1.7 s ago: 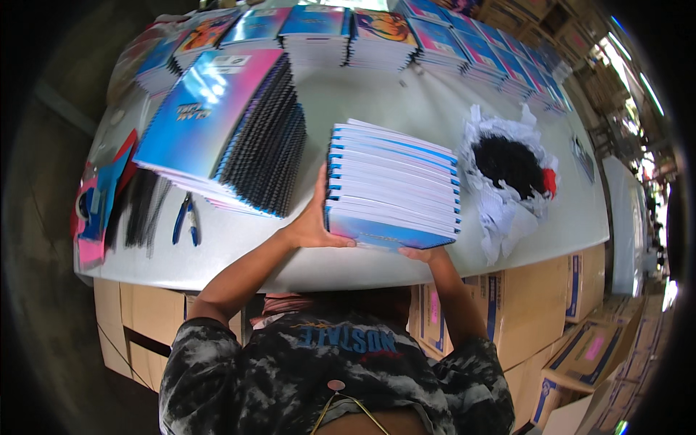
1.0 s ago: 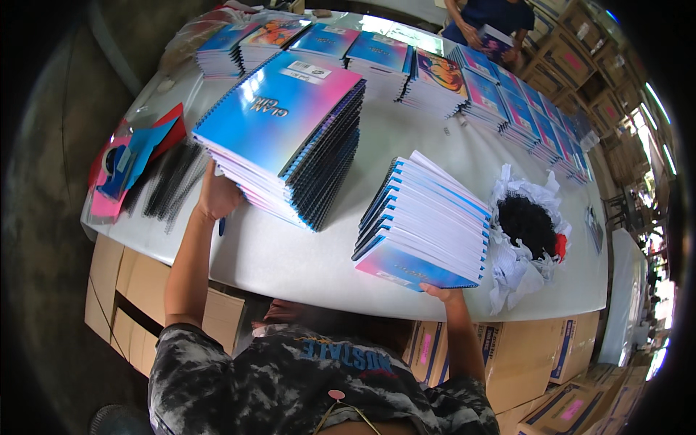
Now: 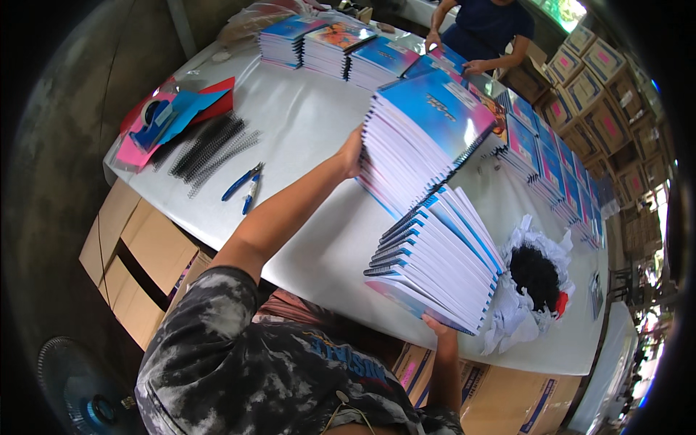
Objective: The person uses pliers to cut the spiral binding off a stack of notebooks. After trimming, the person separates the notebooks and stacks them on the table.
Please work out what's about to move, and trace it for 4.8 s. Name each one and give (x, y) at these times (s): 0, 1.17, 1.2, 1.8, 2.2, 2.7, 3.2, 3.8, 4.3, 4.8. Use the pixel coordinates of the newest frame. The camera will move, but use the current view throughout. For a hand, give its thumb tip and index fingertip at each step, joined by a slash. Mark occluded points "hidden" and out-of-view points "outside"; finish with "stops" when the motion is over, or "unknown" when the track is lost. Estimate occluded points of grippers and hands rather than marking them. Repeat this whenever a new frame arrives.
stack of blue and pink spiral notebooks: (437, 261) (433, 306) (435, 304) (429, 287) (403, 272) (305, 243) (257, 102) (251, 63) (246, 65) (252, 65)
left hand: (370, 122)/(389, 132) (358, 299)/(404, 232) (356, 304)/(402, 232) (352, 301)/(378, 227) (337, 295)/(373, 258) (278, 274)/(286, 218) (223, 108)/(245, 103) (259, 133)/(231, 108) (270, 139)/(251, 110) (274, 147)/(260, 111)
right hand: (422, 318)/(436, 289) (412, 343)/(438, 307) (411, 343)/(439, 307) (395, 338)/(421, 298) (382, 320)/(405, 291) (352, 298)/(357, 256) (327, 121)/(314, 116) (277, 62)/(275, 67) (269, 67)/(274, 74) (283, 74)/(279, 77)

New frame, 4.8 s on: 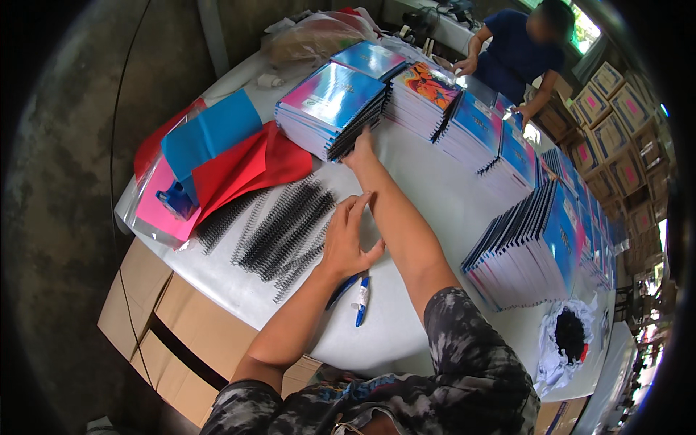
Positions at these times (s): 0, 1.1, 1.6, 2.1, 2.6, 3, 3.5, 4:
batch of blue and pink spiral notebooks: hidden hidden hidden hidden (554, 251) (551, 306) (530, 308) (526, 324)
left hand: (381, 241)/(367, 194) (373, 224)/(355, 186) (290, 138)/(297, 136) (382, 145)/(380, 142) (562, 253)/(544, 227) (539, 336)/(530, 271) (530, 291)/(499, 251) (517, 349)/(502, 284)
right hand: (358, 121)/(348, 120) (345, 183)/(349, 157) (382, 213)/(383, 191) (464, 299)/(447, 289) (586, 269)/(556, 255) (553, 330)/(543, 312) (529, 352)/(525, 329) (507, 365)/(518, 332)

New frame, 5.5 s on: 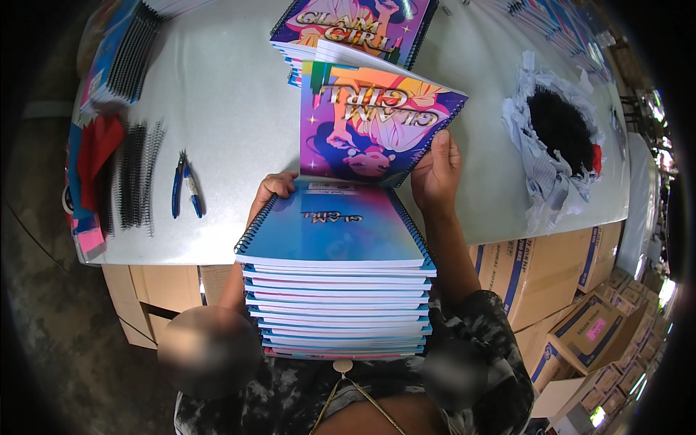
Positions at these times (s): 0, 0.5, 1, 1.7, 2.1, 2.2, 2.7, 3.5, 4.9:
batch of blue and pink spiral notebooks: (337, 288) (339, 281) (335, 274) (336, 277) (340, 274) (339, 275) (337, 277) (337, 285) (344, 161)
Glam Girl spiral notebook: (372, 122) (338, 209) (333, 219) hidden hidden hidden hidden hidden hidden
Glam Girl spiral notebook: (355, 20) (355, 20) (338, 114) (331, 204) (306, 197) (317, 197) hidden hidden hidden
Glam Girl spiral notebook: hidden hidden (368, 6) (368, 6) (433, 190) (446, 246) (330, 198) (348, 165) hidden
Glam Girl spiral notebook: hidden hidden hidden hidden (358, 13) (358, 13) (358, 13) (306, 221) hidden
left hand: (252, 213)/(289, 192) (283, 119)/(264, 72) (278, 176)/(282, 143) (241, 155)/(294, 158) (281, 145)/(304, 146) (281, 146)/(304, 145) (288, 115)/(281, 84) (235, 242)/(242, 182) (292, 243)/(213, 103)
right hand: (444, 134)/(426, 117) (414, 192)/(382, 201) (407, 181)/(393, 169) (395, 92)/(403, 59) (520, 234)/(533, 219) (533, 264)/(543, 238) (419, 209)/(369, 194) (414, 199)/(394, 145) (417, 257)/(468, 108)

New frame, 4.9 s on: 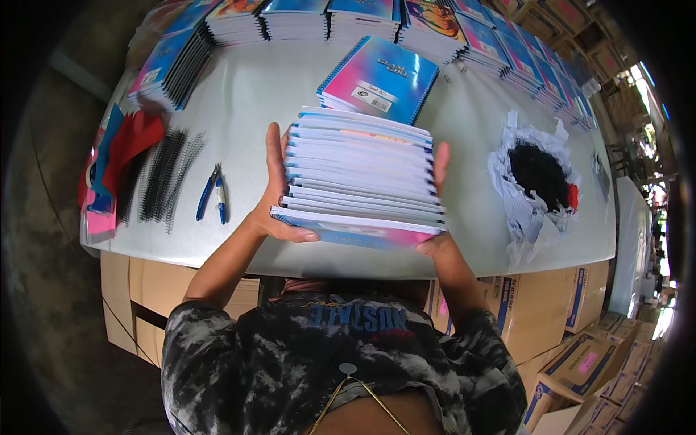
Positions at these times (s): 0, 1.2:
left hand: (311, 242)/(267, 123) (317, 249)/(303, 155)
right hand: (412, 258)/(452, 149) (397, 256)/(378, 200)

